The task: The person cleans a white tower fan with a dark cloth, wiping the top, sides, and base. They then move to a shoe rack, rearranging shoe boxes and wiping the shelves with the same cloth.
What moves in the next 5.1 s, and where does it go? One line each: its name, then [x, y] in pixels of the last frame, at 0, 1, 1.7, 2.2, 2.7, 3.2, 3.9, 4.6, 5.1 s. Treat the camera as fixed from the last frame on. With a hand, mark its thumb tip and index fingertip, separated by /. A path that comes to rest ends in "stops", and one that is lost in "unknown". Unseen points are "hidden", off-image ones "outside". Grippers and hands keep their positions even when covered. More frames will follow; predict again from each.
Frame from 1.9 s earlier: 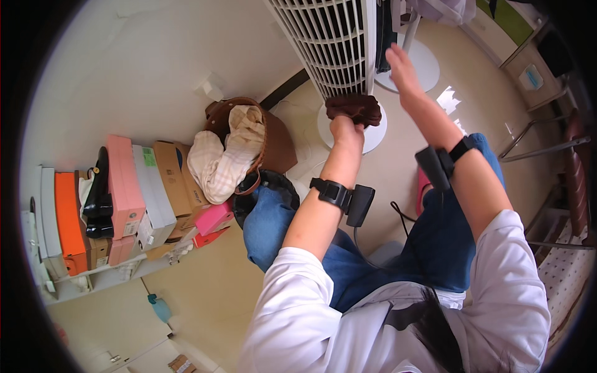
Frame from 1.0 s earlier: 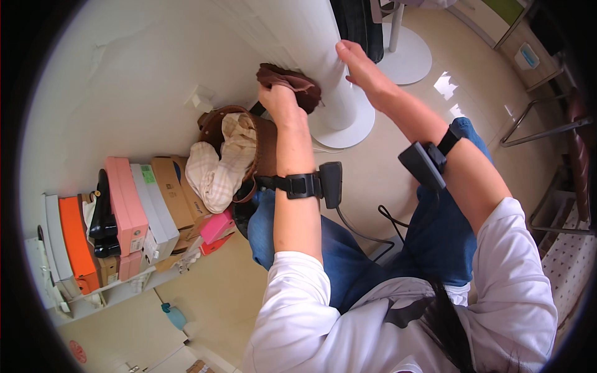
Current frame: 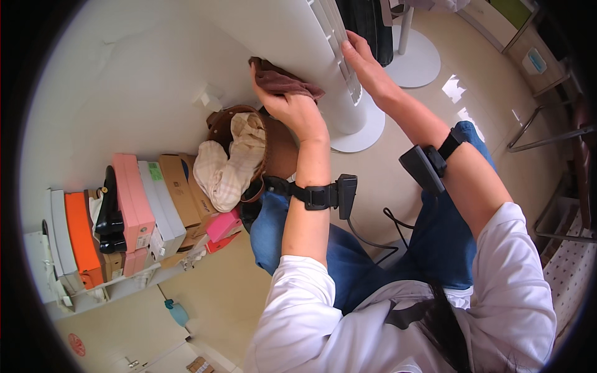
dark brown cloth: [285, 81] [363, 37] [311, 57] [310, 69] [324, 58] [326, 45] [333, 84] [337, 42] [342, 45]
white tower fan: [298, 42] [296, 20] [295, 15] [291, 16] [293, 16] [289, 11] [293, 12] [287, 14] [296, 13]
left hand: [279, 77]/[267, 66] [300, 70]/[274, 51] [255, 70]/[280, 41] [250, 73]/[273, 45] unknown
right hand: [343, 43]/[347, 32] [351, 52]/[363, 28] [313, 80]/[296, 66] [322, 81]/[305, 68] [341, 67]/[324, 43] [341, 51]/[327, 23] [346, 88]/[332, 72] [338, 58]/[344, 29] [340, 62]/[347, 34]

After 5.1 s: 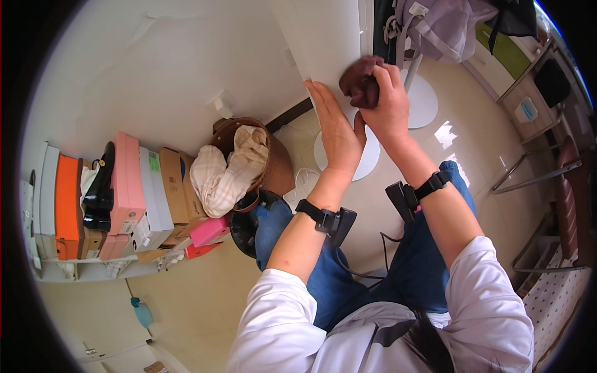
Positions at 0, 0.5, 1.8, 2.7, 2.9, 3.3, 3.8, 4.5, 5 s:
dark brown cloth: [360, 81] [350, 96] [375, 88] [369, 88] [371, 90] [360, 92] [355, 100] [356, 111] [358, 100]
white tower fan: [326, 45] [324, 45] [325, 75] [326, 61] [328, 65] [319, 70] [316, 70] stops
left hand: [356, 113]/[315, 82] [353, 113]/[311, 82] [336, 95]/[304, 64] [329, 91]/[293, 69] [327, 89]/[294, 67] [310, 83]/[289, 60] [306, 84]/[282, 65] [305, 85]/[280, 70] [330, 98]/[291, 68]
right hand: [356, 95]/[367, 72] [356, 107]/[358, 85] [373, 90]/[377, 68] [365, 92]/[371, 72] [366, 91]/[372, 71] [357, 95]/[365, 71] [353, 103]/[364, 85] [354, 109]/[362, 92] [357, 104]/[360, 88]

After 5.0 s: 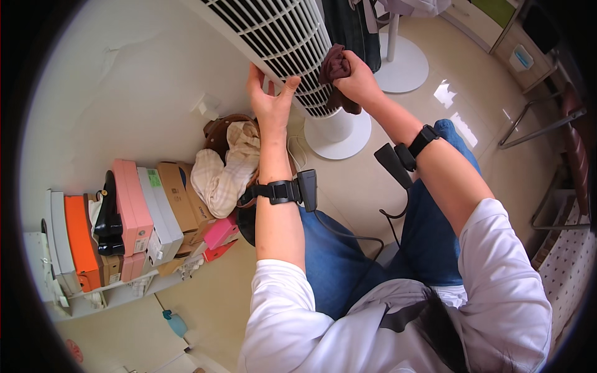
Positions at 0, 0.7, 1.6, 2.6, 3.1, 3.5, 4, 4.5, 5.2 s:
dark brown cloth: [337, 73] [327, 76] [356, 99] [267, 205] [249, 243] [262, 211] [318, 170] [337, 170] [331, 177]
white tower fan: [283, 48] [278, 52] [294, 84] stops
trash bin with black liner: [246, 224] [246, 224] [246, 224] [246, 224] [267, 220] [305, 210] [436, 119] [457, 70] [457, 76]
left hand: [300, 77]/[258, 57] [287, 65]/[250, 51] [280, 122]/[265, 109] [274, 207]/[257, 202] [253, 239]/[242, 240] [272, 208]/[259, 205] [332, 172]/[315, 162] [351, 171]/[338, 161] [333, 175]/[321, 171]
right hand: [336, 77]/[335, 60] [327, 79]/[326, 56] [356, 100]/[346, 82] [294, 175]/[294, 168] [294, 204]/[302, 198] [332, 186]/[341, 187] [448, 132]/[444, 134] [458, 82]/[456, 85] [342, 162]/[335, 164]

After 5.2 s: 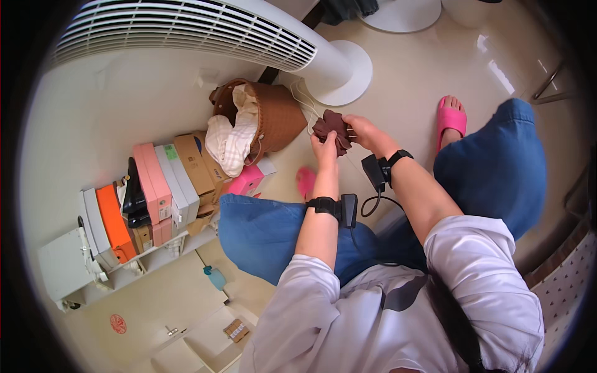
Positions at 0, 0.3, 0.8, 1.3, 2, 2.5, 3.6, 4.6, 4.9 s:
dark brown cloth: [332, 130] [318, 115] [326, 101] [365, 56] [333, 106] [343, 104] [348, 48] [342, 108] [358, 113]
left hand: [332, 129]/[322, 125] [317, 114]/[312, 111] [343, 109]/[329, 100] [380, 68]/[366, 54] [334, 114]/[329, 109] [351, 110]/[342, 106] [373, 91]/[367, 80] [339, 103]/[325, 94] [360, 120]/[354, 115]
right hand: [342, 114]/[337, 115] [367, 107]/[366, 107] [388, 102]/[388, 100] [411, 95]/[412, 91] [375, 93]/[374, 90] [375, 89]/[373, 89] [353, 57]/[342, 53] [359, 109]/[353, 101] [362, 112]/[355, 106]

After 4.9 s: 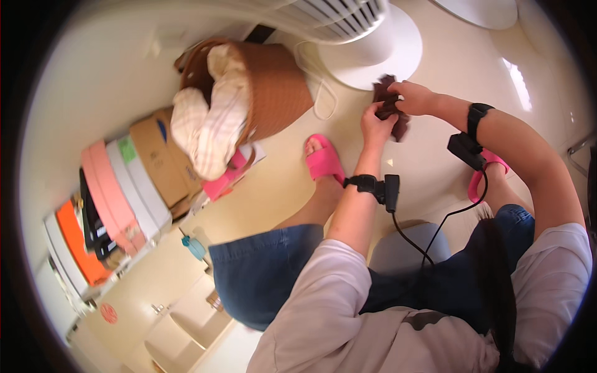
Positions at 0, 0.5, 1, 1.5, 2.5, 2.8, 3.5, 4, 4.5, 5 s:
dark brown cloth: [390, 104] [330, 155] [232, 210] [234, 214] [251, 214] [249, 219] [231, 224] [239, 220] [247, 195] [242, 192]
left hand: [392, 114]/[383, 104] [325, 173]/[324, 136] [237, 214]/[221, 198] [241, 217]/[226, 205] [242, 215]/[248, 202] [238, 220]/[242, 208] [225, 242]/[223, 228] [221, 243]/[222, 234] [213, 208]/[217, 200] [202, 186]/[209, 180]
right hand: [398, 107]/[388, 93] [343, 176]/[326, 125] [224, 214]/[225, 194] [230, 224]/[229, 194] [236, 222]/[246, 201] [233, 226]/[243, 208] [216, 214]/[220, 208] [223, 218]/[227, 216] [233, 192]/[238, 189] [235, 186]/[238, 184]

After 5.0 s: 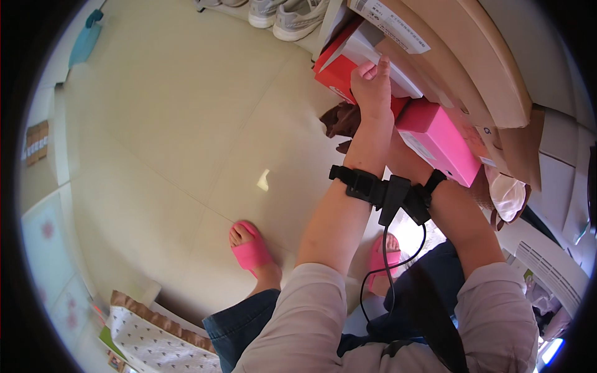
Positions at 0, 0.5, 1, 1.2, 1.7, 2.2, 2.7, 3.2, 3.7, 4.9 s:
dark brown cloth: [341, 122] [326, 114] [345, 116] [343, 112] [346, 127] [411, 145] [399, 135] [429, 188] [451, 189] [477, 204]
red shoe box: [343, 79] [371, 94] [357, 89] [355, 90] [355, 95] [349, 91] stops
left hand: [383, 58]/[374, 63] [378, 54]/[371, 63] [371, 53]/[366, 61] [365, 62]/[360, 69] [358, 68]/[353, 72] [371, 41]/outside [378, 26]/outside [458, 147]/[452, 130] [475, 114]/[468, 117] [514, 201]/[521, 152]
right hand: [362, 115]/[354, 110] [368, 103]/[354, 102] [364, 94]/[349, 98] [364, 94]/[351, 101] [362, 103]/[353, 112] [420, 126]/[441, 105] [413, 109]/[419, 105] [440, 166]/[440, 159] [459, 174]/[482, 166] [490, 188]/[505, 180]

